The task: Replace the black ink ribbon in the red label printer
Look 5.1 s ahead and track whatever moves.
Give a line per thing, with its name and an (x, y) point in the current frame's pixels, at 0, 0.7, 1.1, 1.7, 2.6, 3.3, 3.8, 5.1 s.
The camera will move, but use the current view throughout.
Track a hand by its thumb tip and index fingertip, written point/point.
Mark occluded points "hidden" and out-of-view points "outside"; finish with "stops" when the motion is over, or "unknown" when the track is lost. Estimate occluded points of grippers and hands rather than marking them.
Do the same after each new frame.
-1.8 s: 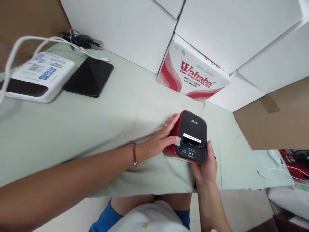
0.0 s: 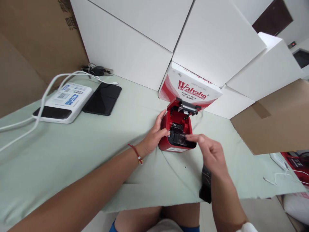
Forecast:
black ink ribbon roll: (178, 134) (202, 133) (188, 160) (185, 166) stops
black ink ribbon roll: (206, 184) (206, 184) (206, 184) (221, 174) (183, 141) stops
right hand: (194, 138)/(184, 137) (212, 131)/(208, 125) (199, 148)/(198, 143) (223, 167)/(217, 158) (178, 126)/(173, 127) (181, 130)/(175, 127) (195, 117)/(188, 109) (192, 149)/(183, 143)

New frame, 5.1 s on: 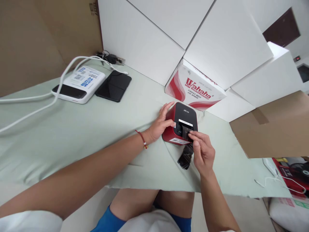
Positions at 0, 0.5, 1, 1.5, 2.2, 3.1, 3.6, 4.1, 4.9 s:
black ink ribbon roll: (186, 157) (186, 157) (186, 157) (186, 157) (200, 134) (183, 128) stops
black ink ribbon roll: (186, 133) (186, 128) (188, 126) (200, 158) (198, 165) stops
left hand: (173, 124)/(175, 103) (174, 125)/(177, 106) (174, 125)/(177, 109) (174, 124)/(177, 109) (174, 124)/(176, 108) (175, 124)/(175, 107) (175, 124)/(175, 104) (173, 117)/(179, 113) (172, 125)/(173, 102)
right hand: (195, 141)/(186, 135) (187, 121)/(183, 119) (192, 123)/(190, 120) (207, 147)/(205, 146) (202, 131)/(196, 125) (186, 113)/(180, 112) (200, 108)/(194, 105) (197, 127)/(188, 127) (193, 143)/(184, 139)

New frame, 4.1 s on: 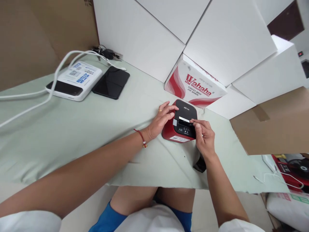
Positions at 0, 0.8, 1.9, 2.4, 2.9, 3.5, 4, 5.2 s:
black ink ribbon roll: (182, 125) (182, 125) (208, 137) (185, 158) stops
black ink ribbon roll: (200, 164) (200, 164) (200, 164) (201, 157) (202, 155) (189, 132) (184, 124) (185, 131)
left hand: (172, 114)/(178, 110) (172, 122)/(173, 98) (173, 121)/(176, 106) (173, 121)/(175, 105) (173, 121)/(175, 105) (173, 121)/(175, 106) (173, 121)/(176, 106) (174, 116)/(176, 101)
right hand: (196, 124)/(187, 124) (192, 140)/(183, 137) (217, 133)/(211, 131) (205, 142)/(202, 139) (201, 146)/(198, 140) (196, 122)/(192, 119) (182, 117)/(177, 112) (197, 112)/(191, 110)

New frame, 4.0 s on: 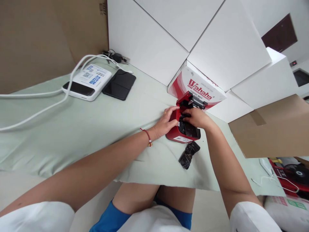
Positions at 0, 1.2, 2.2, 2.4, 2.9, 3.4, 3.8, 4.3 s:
black ink ribbon roll: (187, 126) (191, 131) (191, 131) (191, 131) (188, 126) (188, 129) (205, 127) (203, 168)
left hand: (177, 122)/(180, 108) (178, 117)/(180, 104) (177, 122)/(176, 102) (177, 123)/(177, 101) (178, 123)/(179, 107) stops
right hand: (184, 119)/(180, 114) (201, 114)/(194, 113) (192, 141)/(185, 135) (192, 143)/(186, 136) (189, 119)/(185, 117) (186, 123)/(184, 120) (211, 126)/(208, 122) (202, 144)/(200, 142)

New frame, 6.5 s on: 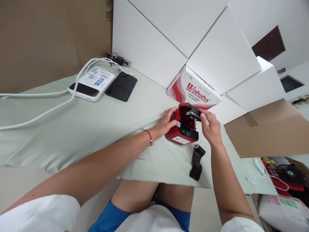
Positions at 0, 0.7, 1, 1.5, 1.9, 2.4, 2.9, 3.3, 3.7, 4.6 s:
red and black label printer: (183, 125) (183, 125) (184, 126) (185, 125) (184, 125) (183, 126) (183, 125) (184, 125) (184, 126) (189, 123)
black ink ribbon roll: (186, 128) (186, 128) (186, 128) (186, 128) (186, 128) (184, 126) (209, 131) (197, 143) stops
black ink ribbon roll: (196, 162) (196, 162) (196, 162) (196, 162) (196, 162) (196, 162) (196, 162) (196, 162) (200, 156) hidden
left hand: (178, 123)/(179, 108) (179, 122)/(182, 116) (178, 124)/(180, 110) (175, 124)/(178, 106) unknown
right hand: (201, 115)/(197, 111) (196, 128)/(188, 129) (199, 127)/(192, 123) (190, 144)/(184, 136) (192, 142)/(185, 138) (184, 124)/(181, 118) (216, 129)/(213, 127) (196, 138)/(194, 137) (201, 152)/(199, 147) unknown

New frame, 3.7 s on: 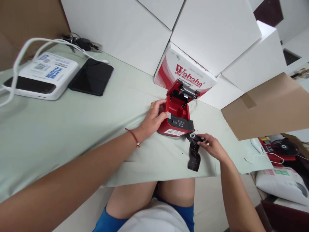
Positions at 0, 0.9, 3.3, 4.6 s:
black ink ribbon roll: (195, 150) hidden (167, 122) hidden
left hand: (166, 113)/(167, 102) (169, 134)/(178, 119) (169, 114)/(162, 92) (168, 114)/(165, 101)

